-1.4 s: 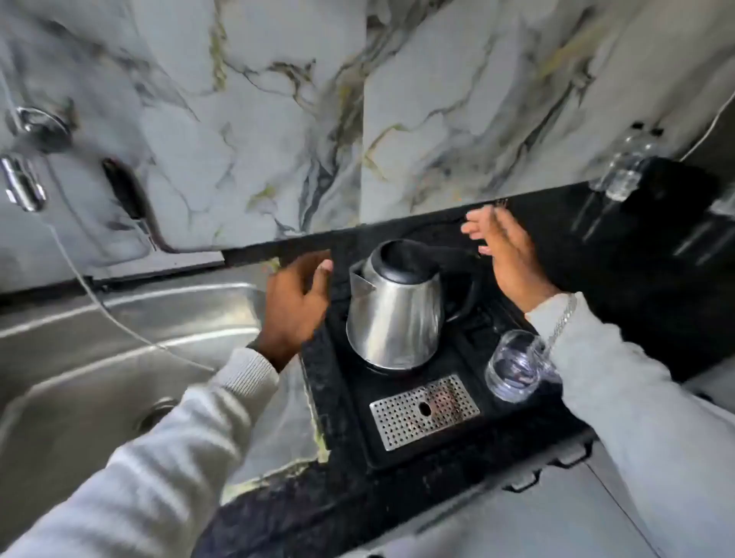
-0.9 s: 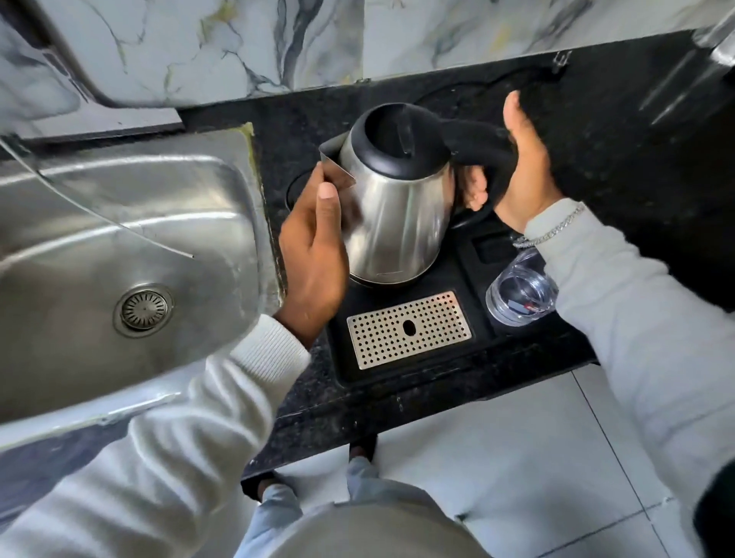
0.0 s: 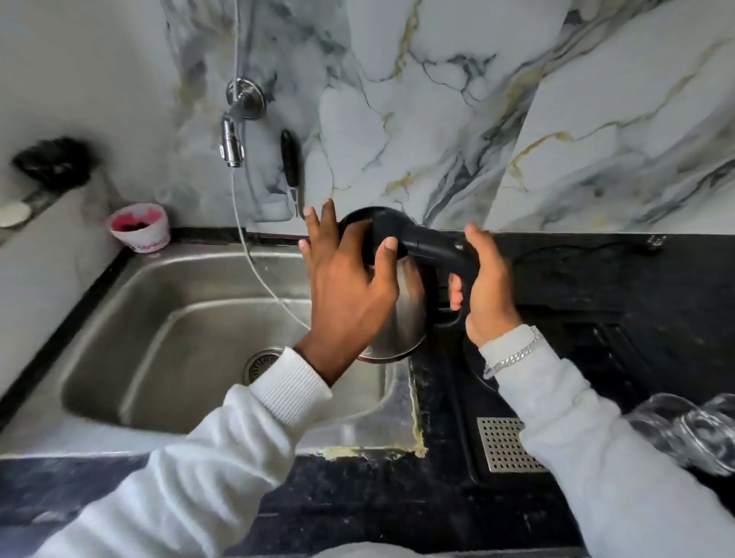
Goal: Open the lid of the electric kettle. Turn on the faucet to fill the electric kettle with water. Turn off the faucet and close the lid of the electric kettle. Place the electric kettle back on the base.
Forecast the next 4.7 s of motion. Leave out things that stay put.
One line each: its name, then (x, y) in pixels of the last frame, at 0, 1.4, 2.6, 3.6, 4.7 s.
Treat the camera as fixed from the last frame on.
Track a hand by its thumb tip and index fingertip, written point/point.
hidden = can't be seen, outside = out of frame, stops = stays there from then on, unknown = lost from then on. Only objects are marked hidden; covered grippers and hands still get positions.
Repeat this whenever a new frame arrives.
stainless steel electric kettle with black lid and handle: (393, 288) (234, 224) (234, 231) (311, 268) (558, 329)
left hand: (391, 244)/(379, 233) (224, 160)/(230, 155) (244, 153)/(223, 154) (287, 250)/(271, 188) (506, 304)/(499, 278)
right hand: (465, 225)/(456, 267) (304, 205)/(295, 230) (301, 209)/(293, 236) (396, 223)/(389, 261) (628, 285)/(618, 311)

